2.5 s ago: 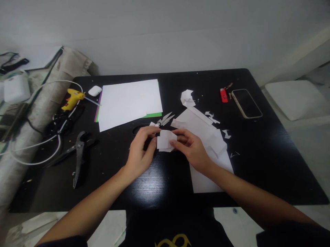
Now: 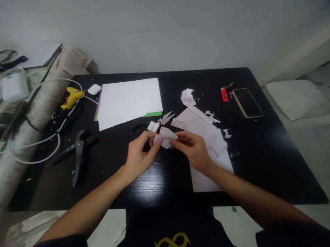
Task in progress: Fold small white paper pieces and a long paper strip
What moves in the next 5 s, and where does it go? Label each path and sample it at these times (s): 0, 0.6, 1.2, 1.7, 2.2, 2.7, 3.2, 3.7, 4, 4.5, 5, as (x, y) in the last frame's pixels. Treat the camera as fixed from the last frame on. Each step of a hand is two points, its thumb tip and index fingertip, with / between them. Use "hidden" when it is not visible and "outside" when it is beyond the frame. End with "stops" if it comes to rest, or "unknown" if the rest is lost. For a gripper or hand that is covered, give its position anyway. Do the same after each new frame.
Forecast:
small folded white paper piece: (166, 138) (166, 140) (165, 139) (169, 139) stops
left hand: (160, 141)/(160, 138) (161, 141)/(160, 136) (154, 139)/(160, 138) (157, 139)/(156, 136) (157, 137)/(158, 131) (157, 136)/(158, 135) (154, 136)/(155, 138) (154, 139)/(156, 140) (158, 142)/(165, 138) (152, 144)/(157, 152) (156, 140)/(155, 140)
right hand: (170, 143)/(172, 137) (172, 141)/(173, 139) (170, 142)/(174, 138) (174, 137)/(171, 130) (184, 125)/(170, 128) (174, 135)/(169, 130) (173, 134)/(172, 133) (173, 133)/(173, 132) (173, 133)/(173, 133) (176, 131)/(176, 132) (172, 134)/(174, 131)

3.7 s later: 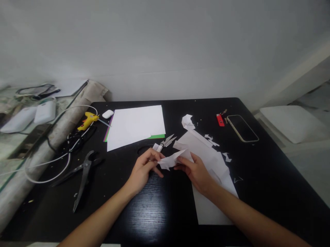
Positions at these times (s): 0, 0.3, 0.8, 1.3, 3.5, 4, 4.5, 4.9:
small folded white paper piece: (174, 160) (174, 160) (176, 160) (174, 160) (137, 141) (137, 141) (137, 141) (143, 136)
left hand: (158, 162)/(160, 162) (162, 165)/(168, 160) (156, 166)/(160, 175) (160, 162)/(159, 162) unknown

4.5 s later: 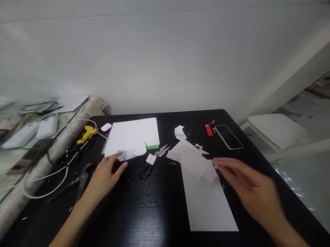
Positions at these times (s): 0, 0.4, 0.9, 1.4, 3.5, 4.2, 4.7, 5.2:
small folded white paper piece: (133, 151) (139, 147) (164, 130) (165, 136) stops
creased white paper scrap: (209, 173) (209, 175) (211, 167) (192, 168) (198, 157) stops
long white paper strip: hidden hidden hidden hidden hidden (134, 145) (134, 147) (141, 161)
left hand: (126, 163)/(123, 154) (137, 158)/(134, 149) (158, 157)/(153, 137) (153, 167)/(154, 154) (132, 154)/(125, 146) (133, 154)/(126, 149) (129, 150)/(127, 154) (135, 154)/(136, 157)
right hand: (217, 170)/(213, 166) (202, 179)/(206, 163) (209, 158)/(203, 157) (186, 158)/(181, 155) unknown

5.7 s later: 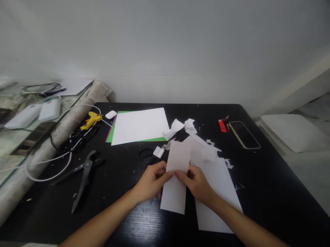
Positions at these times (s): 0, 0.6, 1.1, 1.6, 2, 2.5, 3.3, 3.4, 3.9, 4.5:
long white paper strip: (176, 176) (175, 176) (173, 173) (173, 173) (173, 175) (173, 177) (166, 184) (166, 184) (164, 186) (166, 206)
left hand: (176, 172)/(172, 177) (172, 168)/(166, 179) (169, 163)/(163, 177) (172, 167)/(168, 168) (170, 163)/(168, 170) (170, 163)/(169, 173) (178, 179)/(175, 175) (178, 179)/(174, 176) (179, 188)/(174, 178) (178, 178)/(173, 180)
right hand: (175, 170)/(175, 175) (175, 170)/(174, 173) (176, 168)/(175, 171) (177, 168)/(177, 165) (179, 165)/(178, 162) (177, 168)/(177, 167) (176, 171)/(176, 170) (178, 169)/(177, 170) (182, 162)/(181, 161) (174, 174)/(177, 170)

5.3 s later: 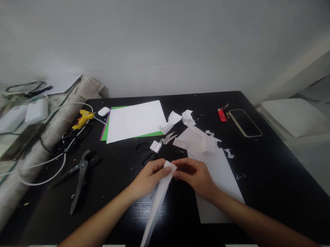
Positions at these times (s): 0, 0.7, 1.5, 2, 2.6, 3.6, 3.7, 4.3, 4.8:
long white paper strip: (158, 200) (154, 201) (153, 200) (152, 200) (152, 199) (153, 198) (153, 197) (151, 194) (154, 202)
left hand: (173, 167)/(169, 177) (174, 169)/(171, 175) (175, 170)/(169, 176) (175, 172)/(170, 177) (174, 170)/(169, 177) (170, 162)/(169, 173) (170, 162)/(167, 172) (170, 163)/(165, 170) (175, 170)/(168, 177)
right hand: (171, 174)/(172, 165) (172, 173)/(173, 170) (172, 175)/(173, 170) (172, 177)/(174, 173) (171, 177)/(172, 168) (174, 170)/(176, 177) (174, 169)/(176, 176) (175, 165)/(176, 172) (172, 167)/(176, 178)

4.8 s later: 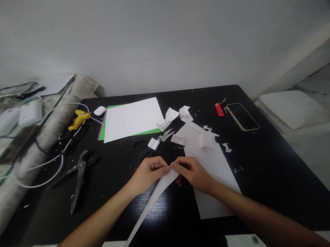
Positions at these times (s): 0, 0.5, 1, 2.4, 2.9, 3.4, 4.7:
long white paper strip: (153, 199) (153, 183) (163, 151) (182, 204) (186, 201) stops
left hand: (173, 166)/(167, 174) (170, 166)/(166, 171) (151, 151)/(148, 147) (173, 167)/(166, 177) (174, 171)/(168, 178) (174, 172)/(169, 173) (170, 168)/(171, 162)
right hand: (170, 164)/(174, 174) (175, 155)/(175, 165) (188, 143)/(185, 152) (170, 166)/(170, 162) (171, 164)/(171, 159) stops

